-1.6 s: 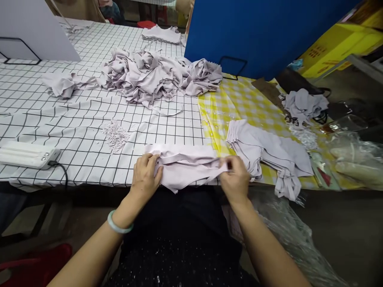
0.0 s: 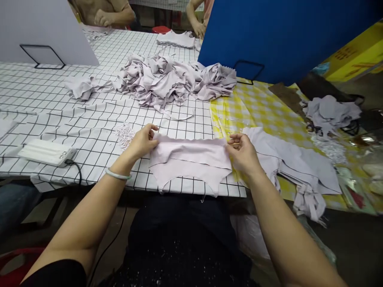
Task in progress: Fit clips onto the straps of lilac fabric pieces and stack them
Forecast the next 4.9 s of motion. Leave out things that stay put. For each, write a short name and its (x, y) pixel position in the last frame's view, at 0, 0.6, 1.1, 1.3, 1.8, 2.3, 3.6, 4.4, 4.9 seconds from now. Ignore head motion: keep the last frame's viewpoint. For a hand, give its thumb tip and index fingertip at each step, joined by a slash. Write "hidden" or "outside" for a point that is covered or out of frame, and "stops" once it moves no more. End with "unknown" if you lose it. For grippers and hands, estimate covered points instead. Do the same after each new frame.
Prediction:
lilac fabric piece with straps: (190, 160) (188, 162) (189, 161) (189, 160) (184, 158) (186, 156) (181, 149) (181, 149) (186, 154)
left hand: (155, 141)/(156, 131) (214, 192)/(226, 191) (220, 195)/(223, 197) (219, 195)/(221, 198) (220, 171)/(220, 168) (204, 175)/(206, 177) (202, 159)/(201, 162) (203, 158)/(202, 160) (200, 166)/(208, 158)
right hand: (227, 143)/(234, 137) (220, 209)/(220, 213) (288, 209)/(275, 194) (281, 168)/(271, 166) (233, 171)/(224, 179) (214, 183)/(210, 191) (206, 158)/(203, 164) (207, 157)/(205, 163) (214, 183)/(206, 194)

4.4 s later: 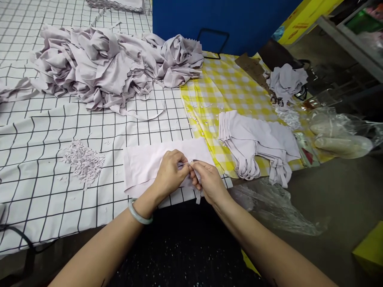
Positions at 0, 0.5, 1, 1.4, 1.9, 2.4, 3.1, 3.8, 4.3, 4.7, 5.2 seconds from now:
lilac fabric piece with straps: (160, 161) (167, 164) (166, 177) (177, 173) (167, 198) (159, 197) (163, 183) (152, 193) (152, 203) (165, 183) (165, 172)
left hand: (186, 164)/(186, 167) (186, 172)/(191, 160) (143, 191)/(138, 183) (151, 228)/(143, 220) outside (137, 247)/(149, 225) (148, 228)/(158, 227) (151, 232)/(161, 225) (126, 233)/(130, 226) (151, 203)/(157, 199) (153, 187)/(158, 186)
right hand: (190, 164)/(190, 171) (204, 195)/(197, 206) (198, 169)/(189, 158) (131, 195)/(119, 179) (135, 210)/(116, 198) (146, 254)/(129, 264) (145, 205)/(153, 215) (133, 174)/(132, 173) (125, 232)/(134, 241) (161, 210)/(163, 218) (159, 181)/(161, 186)

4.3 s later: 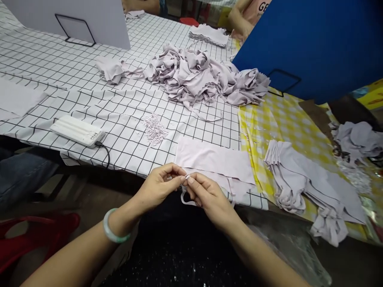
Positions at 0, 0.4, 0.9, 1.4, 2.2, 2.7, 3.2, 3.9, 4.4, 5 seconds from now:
lilac fabric piece with straps: (214, 166) (216, 164) (213, 160) (213, 158) (212, 156) (214, 160) (208, 163) (376, 234) (307, 170) (298, 173)
left hand: (188, 177)/(187, 177) (197, 175)/(202, 174) (197, 167)/(201, 168) (200, 160)/(200, 163) (201, 160)/(201, 164) (197, 168)/(201, 163) (185, 143)/(185, 140) (367, 174)/(331, 167) (304, 144)/(298, 142) (301, 161)/(300, 148)
right hand: (187, 176)/(186, 189) (208, 181)/(205, 190) (210, 160)/(207, 168) (206, 161)/(202, 165) (205, 162)/(202, 167) (208, 182)/(203, 196) (242, 157)/(248, 159) outside outside/(376, 187) (330, 182)/(334, 170)

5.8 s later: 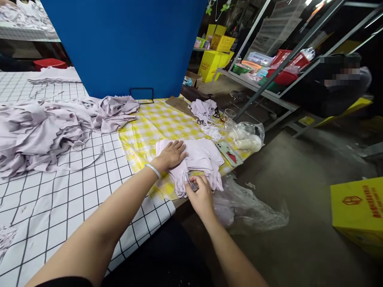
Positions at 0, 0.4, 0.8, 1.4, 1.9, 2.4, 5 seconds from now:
left hand: (187, 154)/(186, 146) (186, 154)/(186, 145) (187, 154)/(186, 145) (187, 154)/(186, 145) (203, 157)/(202, 150) (116, 158)/(112, 150) outside/(51, 219)
right hand: (188, 182)/(189, 182) (190, 181)/(193, 183) (184, 170)/(187, 175) (186, 192)/(181, 195) (214, 185)/(217, 184) (118, 141)/(115, 143) (71, 192)/(84, 188)

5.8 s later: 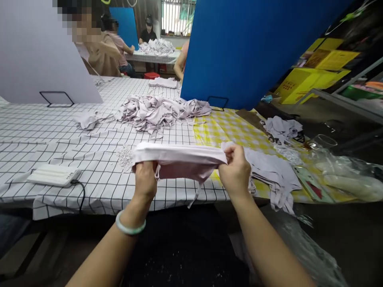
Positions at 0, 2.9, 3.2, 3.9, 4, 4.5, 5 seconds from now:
lilac fabric piece with straps: (183, 160) (220, 176) (231, 188) (175, 177) (178, 176) (179, 182) (178, 187)
left hand: (157, 151)/(161, 154) (205, 212)/(206, 202) (182, 197)/(184, 197) (147, 176)/(151, 165) (146, 180)/(151, 168) (143, 186)/(148, 177) (149, 186)/(143, 175)
right hand: (223, 163)/(225, 154) (196, 207)/(191, 191) (281, 209)/(224, 185) (208, 162)/(198, 158) (212, 166)/(204, 159) (217, 172)/(209, 164) (204, 205)/(201, 214)

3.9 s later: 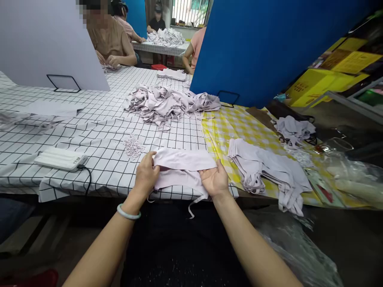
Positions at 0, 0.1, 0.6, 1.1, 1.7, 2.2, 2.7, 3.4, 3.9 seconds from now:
lilac fabric piece with straps: (183, 167) (185, 167) (187, 172) (185, 177) (181, 174) (184, 164) (187, 162) (184, 165) (181, 166)
left hand: (154, 164)/(158, 153) (153, 169)/(158, 156) (149, 174)/(154, 166) (156, 174)/(149, 163) (154, 157)/(153, 149) (152, 151)/(153, 142) (172, 163)/(179, 153) (210, 196)/(212, 196) (210, 196)/(209, 196)
right hand: (218, 154)/(207, 150) (221, 159)/(213, 152) (226, 165)/(219, 157) (212, 196)/(208, 205) (206, 163)/(215, 167) (208, 148)/(214, 144) (215, 166)/(217, 172) (228, 196)/(219, 196) (209, 138)/(203, 139)

